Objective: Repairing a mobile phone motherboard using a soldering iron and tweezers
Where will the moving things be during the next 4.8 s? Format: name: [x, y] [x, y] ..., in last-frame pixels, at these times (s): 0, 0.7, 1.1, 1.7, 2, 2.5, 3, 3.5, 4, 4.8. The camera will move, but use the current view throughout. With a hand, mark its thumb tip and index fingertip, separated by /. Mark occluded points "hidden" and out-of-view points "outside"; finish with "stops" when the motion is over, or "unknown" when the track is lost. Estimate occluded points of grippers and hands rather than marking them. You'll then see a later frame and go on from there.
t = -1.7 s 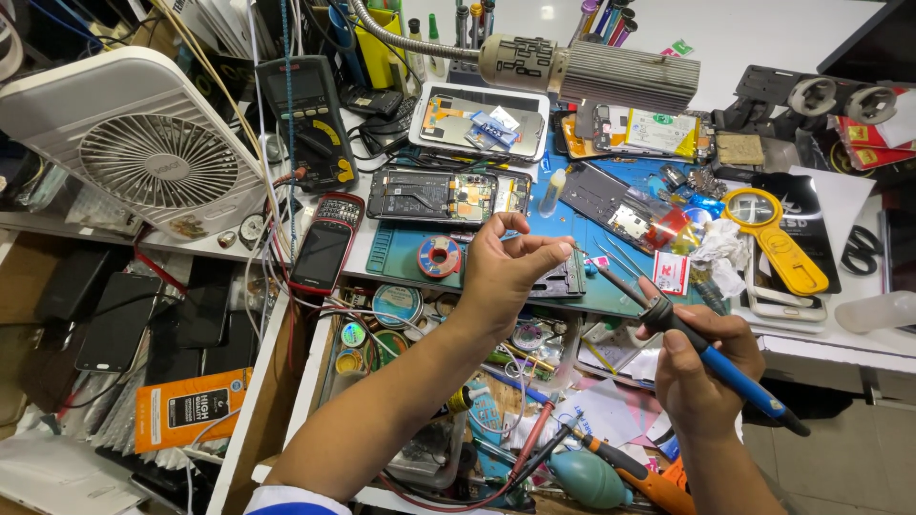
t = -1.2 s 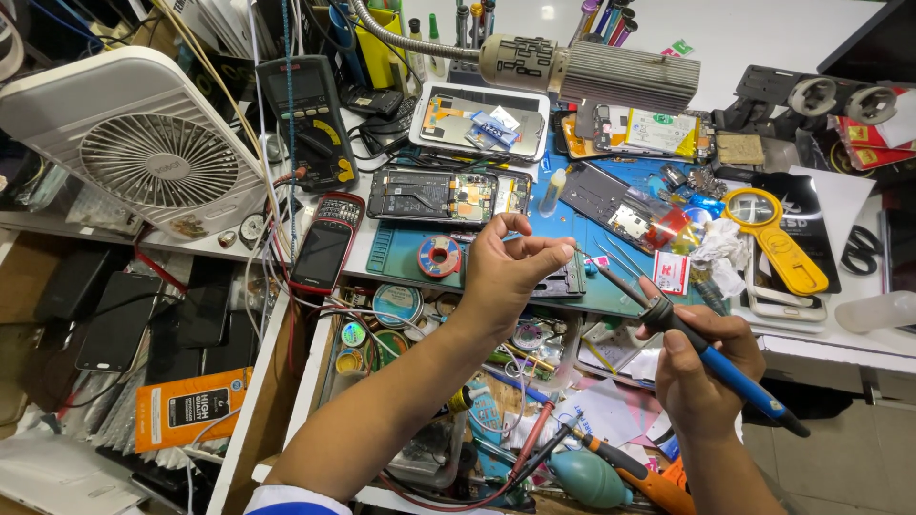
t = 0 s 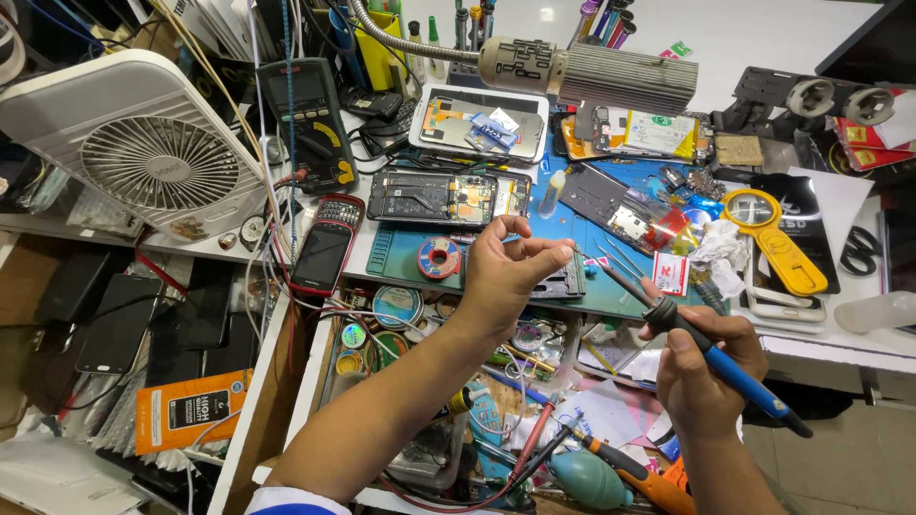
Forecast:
blue-handled soldering iron: [706, 351] [704, 351] [705, 351] [707, 353] [708, 350] [749, 313] [694, 287] [603, 242] [570, 242] [571, 251]
tiny metal phone component: [574, 248] [574, 247] [574, 247] [575, 248] [575, 248] [531, 232] [465, 254] [446, 246] stops
left hand: [565, 253]/[527, 234] [567, 254]/[528, 235] [565, 253]/[527, 234] [567, 254]/[528, 237] [569, 255]/[529, 237] [522, 240]/[480, 228] [460, 260]/[423, 254] [445, 246]/[405, 244] stops
right hand: [674, 332]/[684, 324] [670, 332]/[679, 322] [670, 332]/[679, 324] [674, 332]/[683, 324] [679, 328]/[695, 319] [715, 305]/[738, 286] [671, 285]/[753, 230] [583, 244]/[629, 187] [552, 247]/[586, 208] [557, 247]/[589, 209]

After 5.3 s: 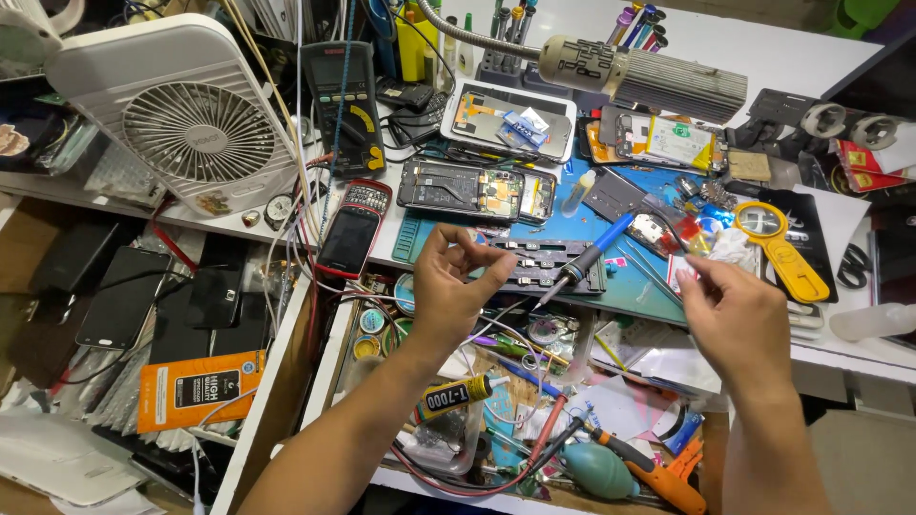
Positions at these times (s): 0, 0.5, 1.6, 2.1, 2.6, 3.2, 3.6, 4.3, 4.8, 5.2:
curved metal tweezers: [655, 278] [655, 278] [689, 284] [672, 285] [666, 292] [642, 307] [634, 310] [644, 300] [646, 299] [670, 280]
tiny metal phone component: [515, 255] [517, 255] [502, 244] [518, 256] [536, 271] [589, 328] [589, 330] [591, 323] [575, 306] [522, 250]
left hand: [509, 260]/[474, 251] [510, 261]/[479, 249] [498, 250]/[467, 238] [513, 262]/[483, 247] [531, 278]/[500, 260] [584, 333]/[556, 306] [584, 335]/[557, 307] [587, 332]/[580, 332] [573, 312]/[564, 311] [517, 254]/[499, 252]
right hand: [679, 277]/[683, 255] [670, 295]/[664, 277] [708, 307]/[697, 275] [696, 306]/[678, 271] [653, 314]/[656, 284] [601, 337]/[604, 305] [595, 338]/[600, 310] [592, 327]/[604, 299] [601, 319]/[609, 293] [633, 282]/[637, 262]

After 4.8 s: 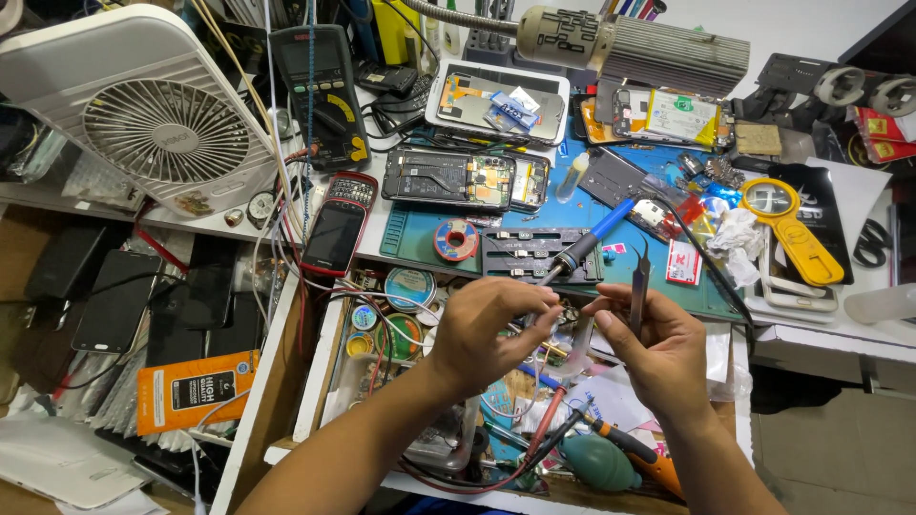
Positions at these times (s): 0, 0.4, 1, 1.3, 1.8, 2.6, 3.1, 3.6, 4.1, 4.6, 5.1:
curved metal tweezers: [638, 293] [664, 271] [614, 228] [613, 227] [613, 227] [620, 219] [646, 227] [655, 273] [681, 293] [666, 293] [661, 294]
tiny metal phone component: [560, 305] [503, 245] hidden hidden hidden hidden hidden [525, 235] [585, 266] [606, 303] [605, 307]
left hand: [558, 311]/[548, 311] [499, 249]/[478, 249] [483, 235]/[459, 225] [486, 235]/[478, 228] [479, 224]/[483, 225] [438, 214]/[450, 215] [455, 215]/[449, 212] [516, 237]/[495, 216] [581, 268]/[553, 246] [600, 305]/[577, 281] [597, 307]/[604, 297]
right hand: [593, 314]/[601, 285] [628, 272]/[631, 250] [619, 235]/[594, 211] [624, 234]/[598, 215] [627, 235]/[600, 215] [636, 231]/[610, 208] [631, 237]/[628, 208] [635, 289]/[652, 256] [630, 302]/[640, 279] [610, 310]/[624, 285] [609, 316]/[621, 287]

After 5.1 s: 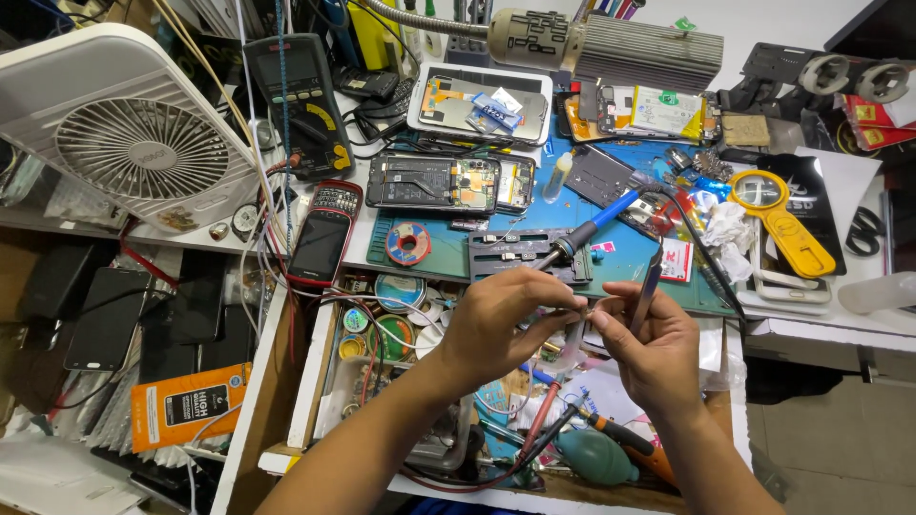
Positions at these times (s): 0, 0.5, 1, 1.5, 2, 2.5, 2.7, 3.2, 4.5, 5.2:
curved metal tweezers: [647, 292] [641, 294] [625, 301] [591, 297] [584, 299] [583, 299] [596, 290] [583, 289] stops
tiny metal phone component: [590, 308] [587, 311] [523, 254] [529, 257] [528, 258] [529, 257] [529, 257] [529, 260] stops
left hand: [579, 309]/[584, 300] [572, 316]/[584, 306] [516, 258]/[505, 240] [520, 261]/[513, 242] [521, 263]/[514, 245] [520, 263]/[513, 248] [519, 262]/[513, 246] [520, 262]/[513, 248] stops
right hand: [596, 316]/[608, 286] [592, 319]/[602, 287] [615, 307]/[617, 286] [593, 307]/[591, 290] [589, 308]/[584, 294] [587, 307]/[581, 292] [597, 306]/[593, 285] [592, 302]/[582, 283] stops

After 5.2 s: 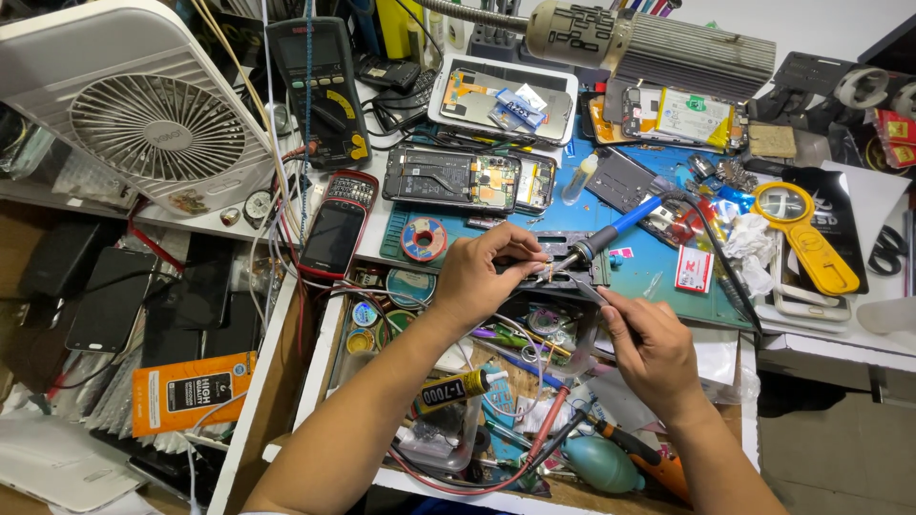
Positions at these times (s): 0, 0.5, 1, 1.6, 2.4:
curved metal tweezers: [597, 296] [596, 297] [595, 296] [629, 286] [705, 302]
right hand: [605, 309]/[595, 291] [604, 307]/[594, 289] [605, 309]/[594, 293] [641, 299]/[633, 282] [702, 315]/[703, 292]

